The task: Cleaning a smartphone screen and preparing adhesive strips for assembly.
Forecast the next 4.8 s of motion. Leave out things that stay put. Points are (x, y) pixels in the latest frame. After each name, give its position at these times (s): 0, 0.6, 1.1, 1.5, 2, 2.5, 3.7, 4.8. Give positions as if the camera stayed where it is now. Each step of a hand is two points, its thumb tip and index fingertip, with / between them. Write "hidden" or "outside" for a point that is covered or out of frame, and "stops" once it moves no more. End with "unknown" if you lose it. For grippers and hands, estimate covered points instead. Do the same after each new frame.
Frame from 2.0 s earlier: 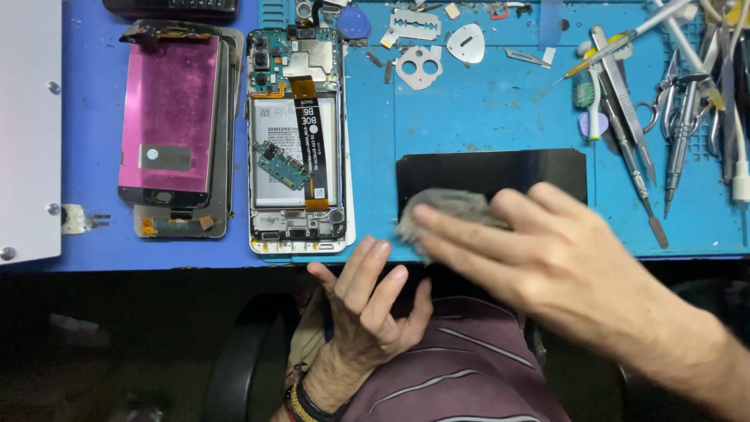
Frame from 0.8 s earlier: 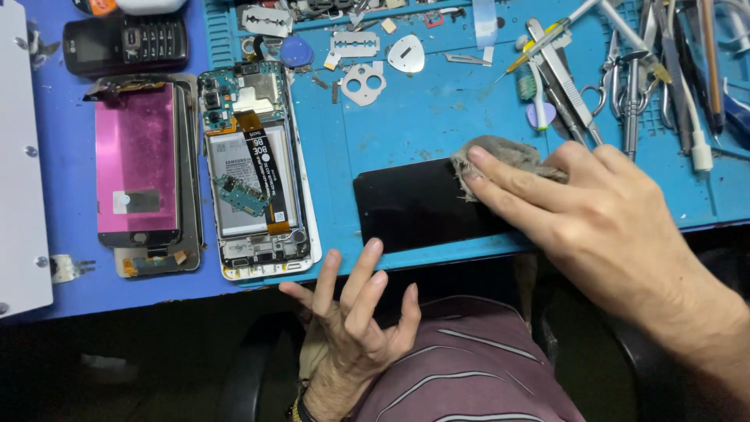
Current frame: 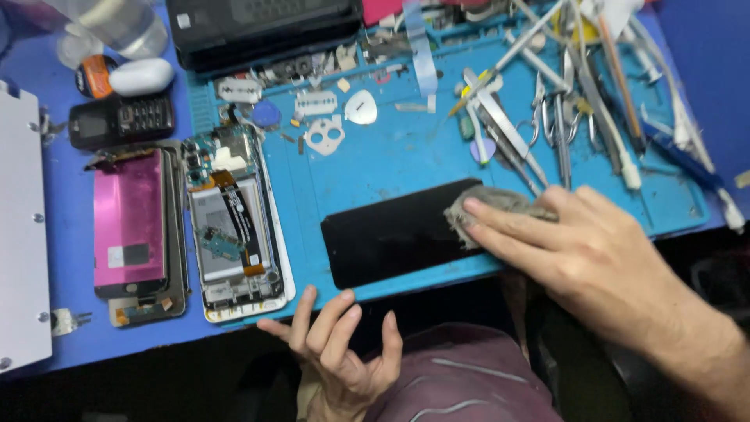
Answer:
gray cleaning cloth: (487, 213) (460, 210) (456, 213) (633, 158) (563, 92) stops
left hand: (387, 315)/(355, 315) (415, 260)/(410, 254) (410, 236)/(405, 224) (399, 243)/(407, 225) (398, 237)/(397, 234) (623, 403)/(611, 363) (426, 325)/(421, 339) (449, 310)/(451, 294)
right hand: (520, 268)/(470, 232) (489, 237)/(458, 199) (470, 246)/(443, 212) (640, 141)/(653, 108) (601, 129)/(618, 86) (477, 280)/(496, 285) (463, 279)/(461, 259) unknown

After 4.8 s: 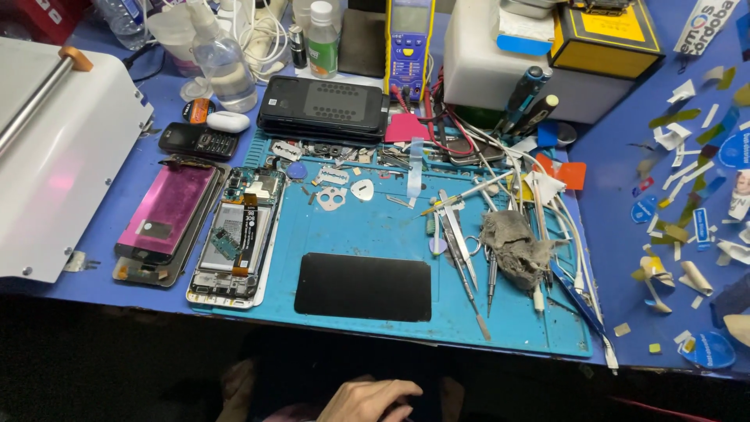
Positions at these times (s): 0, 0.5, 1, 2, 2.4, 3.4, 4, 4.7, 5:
roll of masking tape: hidden hidden outside (424, 323) (465, 307) (522, 315) (515, 312) (488, 299) (490, 300)
strip of masking tape: hidden hidden hidden hidden (374, 306) (397, 313) (393, 311) (382, 302) (383, 303)
left hand: (407, 407)/(412, 392) outside/(395, 410) (389, 388)/(388, 374) (358, 319)/(345, 314) (321, 290)/(307, 292) (320, 291)/(306, 286) stops

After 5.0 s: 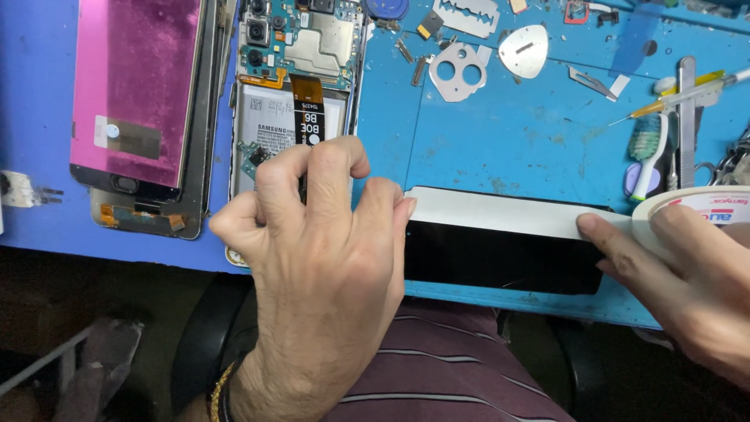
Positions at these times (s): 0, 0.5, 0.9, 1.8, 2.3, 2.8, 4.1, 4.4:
roll of masking tape: (703, 227) (700, 228) (700, 229) (698, 228) (712, 229) (746, 239) outside outside
strip of masking tape: (511, 215) (509, 214) (510, 214) (508, 214) (513, 217) (517, 221) (530, 213) (525, 209)
left hand: (410, 209)/(383, 201) (408, 207)/(384, 202) (409, 207)/(385, 202) (410, 210)/(384, 203) (410, 221)/(374, 202) (492, 343)/(441, 222) (600, 359)/(606, 229) (639, 359)/(639, 221)
right hand: (633, 261)/(595, 211) (648, 250)/(604, 208) (631, 269)/(587, 216) (620, 275)/(576, 215) (640, 275)/(577, 208) (615, 280)/(584, 207) (679, 266)/(688, 198) (686, 252)/(729, 244)

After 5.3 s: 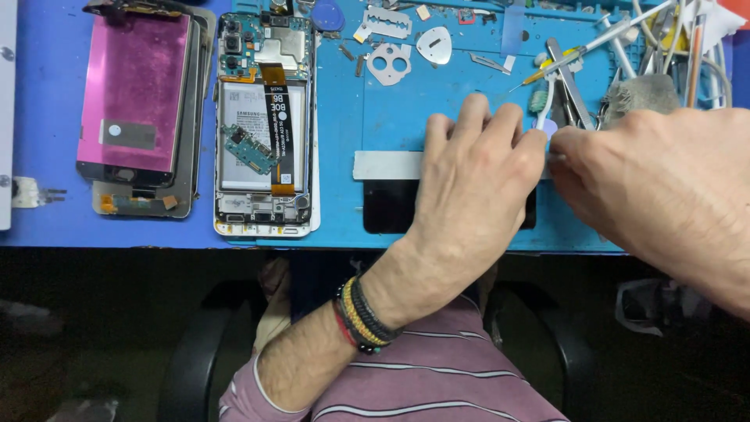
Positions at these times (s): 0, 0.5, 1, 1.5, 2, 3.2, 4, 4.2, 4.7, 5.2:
roll of masking tape: hidden hidden (659, 134) (657, 207) (692, 217) (559, 241) (564, 233) (604, 227) (616, 203) (613, 208)
strip of masking tape: (404, 165) (407, 160) (407, 158) (409, 157) (445, 157) (442, 167) stops
strip of masking tape: hidden hidden hidden hidden hidden hidden (441, 240) (449, 226) (453, 208) (454, 210)
left hand: (510, 165)/(523, 149) (527, 149)/(535, 146) (522, 152)/(533, 145) (544, 150)/(543, 141) (528, 194)/(517, 144) (490, 278)/(473, 245) (378, 229)/(358, 235) (354, 212)/(332, 222) (352, 206)/(334, 216) (351, 200)/(329, 212)
right hand: (561, 169)/(591, 168) (558, 168)/(592, 168) (569, 172)/(583, 159) (601, 245)/(570, 216) (614, 249)/(607, 220) (511, 298)/(490, 237) (550, 284)/(511, 244) (593, 266)/(544, 228) (575, 243)/(529, 201) (601, 251)/(575, 245)

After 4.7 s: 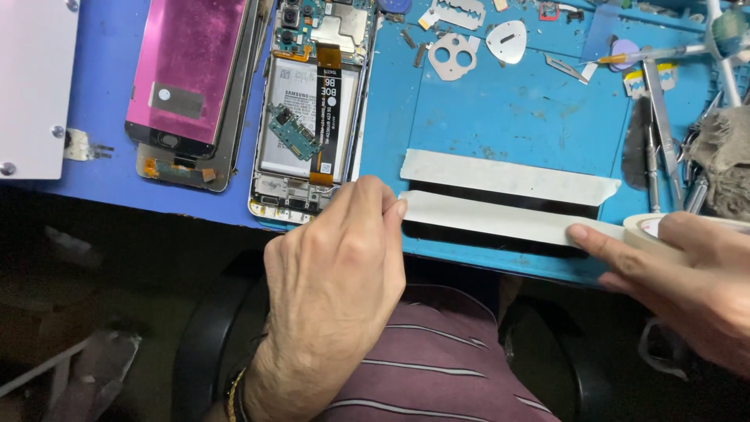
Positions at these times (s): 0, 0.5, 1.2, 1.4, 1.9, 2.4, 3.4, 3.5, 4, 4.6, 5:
roll of masking tape: (686, 243) (678, 247) (680, 221) stops
right hand: (625, 276)/(583, 223) (653, 290)/(626, 278) (632, 265)/(581, 229) (640, 256)/(576, 226) (647, 252)/(585, 225) (655, 253)/(580, 235) (643, 274)/(570, 220) (645, 276)/(573, 222) (641, 276)/(571, 223) (645, 272)/(574, 219) (635, 271)/(568, 215)

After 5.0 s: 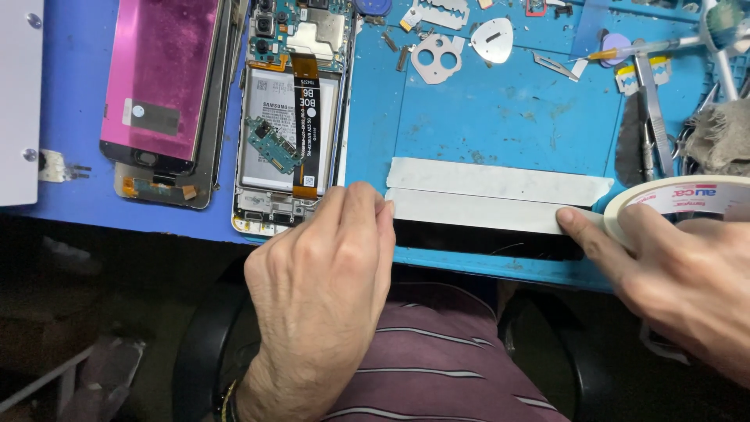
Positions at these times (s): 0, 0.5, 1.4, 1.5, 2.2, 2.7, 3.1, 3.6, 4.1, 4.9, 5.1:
roll of masking tape: (680, 215) (688, 213) (702, 219) (704, 221) (716, 224) (741, 221) (744, 225) (740, 213) outside outside outside
strip of masking tape: (489, 212) (487, 209) (488, 210) (493, 210) (490, 212) (493, 209) (492, 209) (496, 208) (503, 204) (454, 196) (452, 195)
left hand: (388, 210)/(364, 222) (391, 217)/(367, 224) (485, 313)/(434, 203) (525, 324)/(486, 203) (560, 326)/(526, 208) (547, 306)/(577, 211) (576, 324)/(583, 209) (566, 310)/(605, 215) (603, 249)/(596, 171) (603, 202)/(615, 205) (611, 204)/(618, 204)
right hand: (636, 267)/(565, 211) (635, 259)/(571, 206) (623, 259)/(570, 199) (620, 262)/(570, 200) (625, 269)/(574, 207) (641, 265)/(613, 201) (637, 249)/(656, 217) (646, 240)/(668, 226) (650, 231)/(694, 248) (654, 241)/(680, 254) (664, 247)/(677, 247)

